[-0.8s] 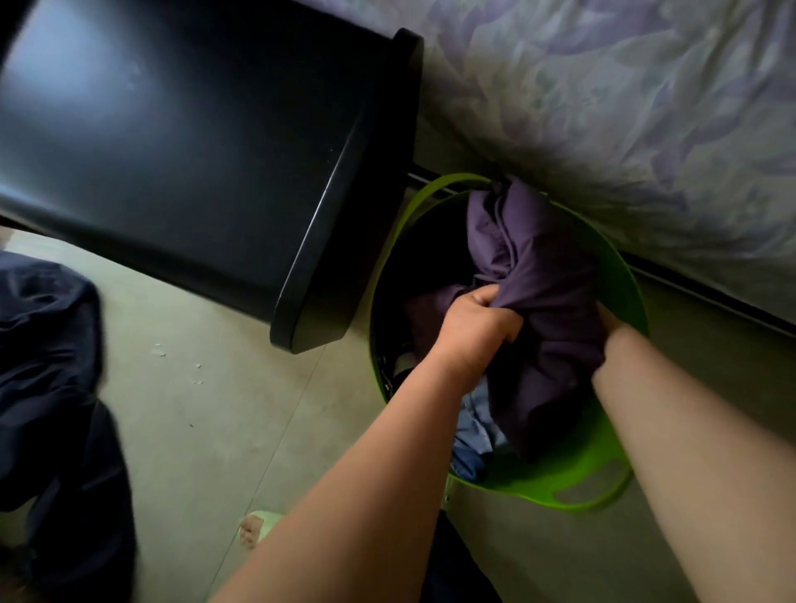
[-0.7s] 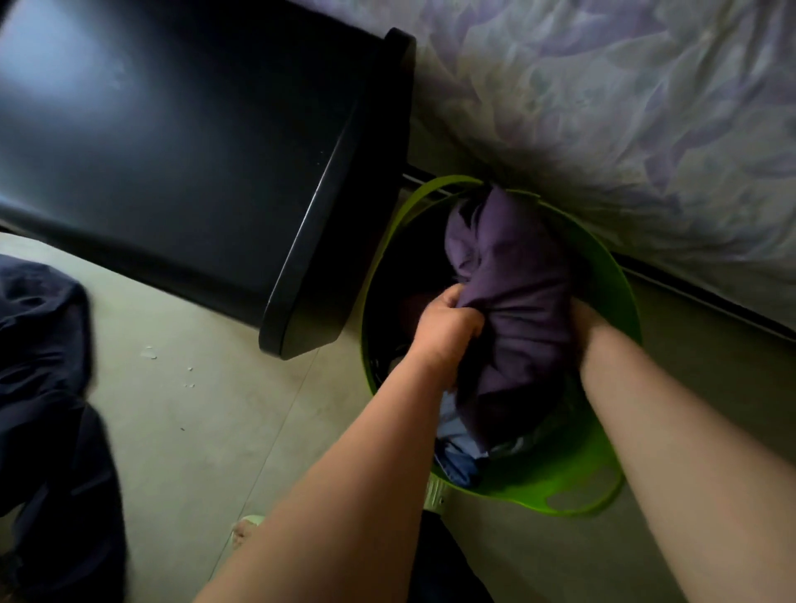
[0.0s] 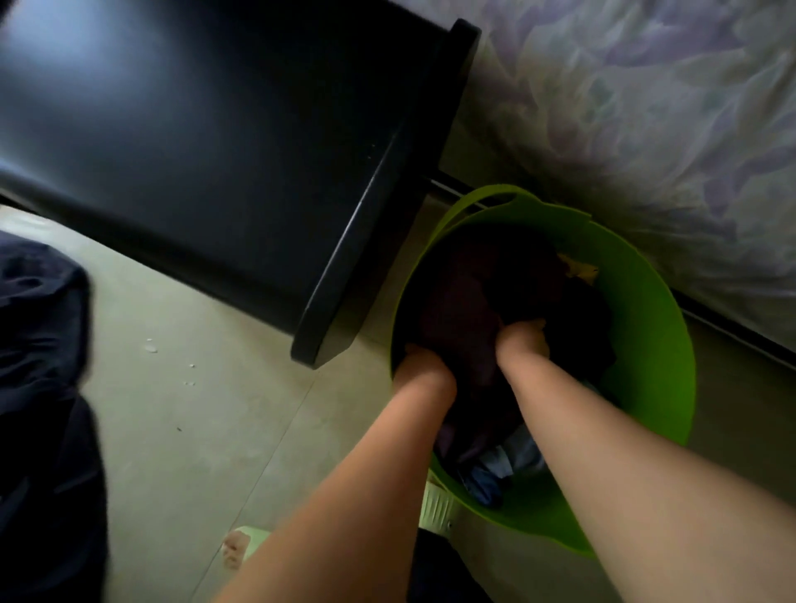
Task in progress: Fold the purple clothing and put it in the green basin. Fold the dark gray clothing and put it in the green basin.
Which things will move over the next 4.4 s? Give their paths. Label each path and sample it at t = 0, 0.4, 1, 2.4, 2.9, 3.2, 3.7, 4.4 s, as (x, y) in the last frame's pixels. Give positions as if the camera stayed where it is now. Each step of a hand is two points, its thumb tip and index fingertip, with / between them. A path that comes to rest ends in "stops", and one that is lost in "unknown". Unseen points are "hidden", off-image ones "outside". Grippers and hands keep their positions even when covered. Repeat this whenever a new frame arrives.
purple garment: (470, 326) (464, 287) stops
dark gray trousers: (44, 404) (44, 404) (44, 404) (22, 380) outside outside outside outside
left hand: (422, 363)/(394, 341) (348, 404)/(358, 380) outside outside outside outside outside outside
right hand: (506, 318)/(540, 325) (459, 358)/(500, 350) outside/(29, 435) outside outside outside outside outside

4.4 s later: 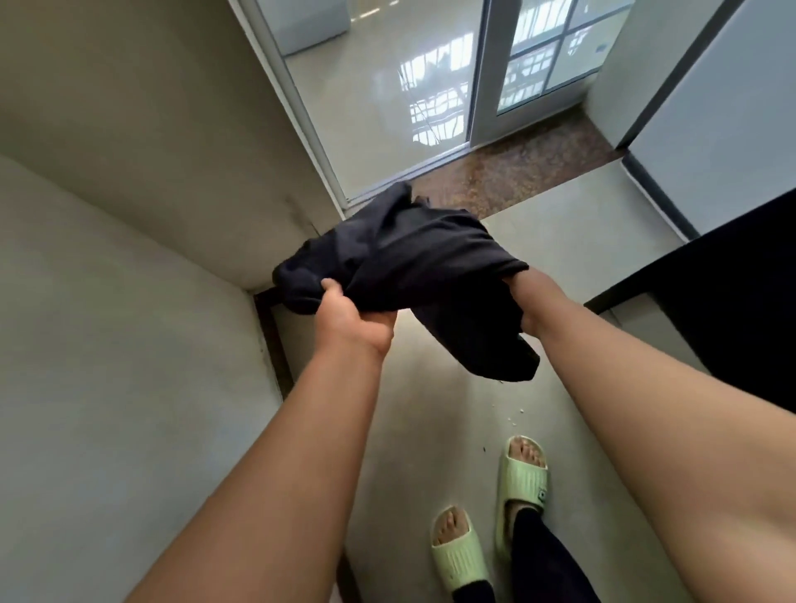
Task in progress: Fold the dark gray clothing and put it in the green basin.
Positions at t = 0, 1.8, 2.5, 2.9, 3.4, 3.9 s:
dark gray trousers: (417, 261) outside outside outside outside outside
left hand: (333, 273)/(360, 264) outside outside outside outside outside
right hand: (489, 268)/(489, 272) outside outside outside outside outside

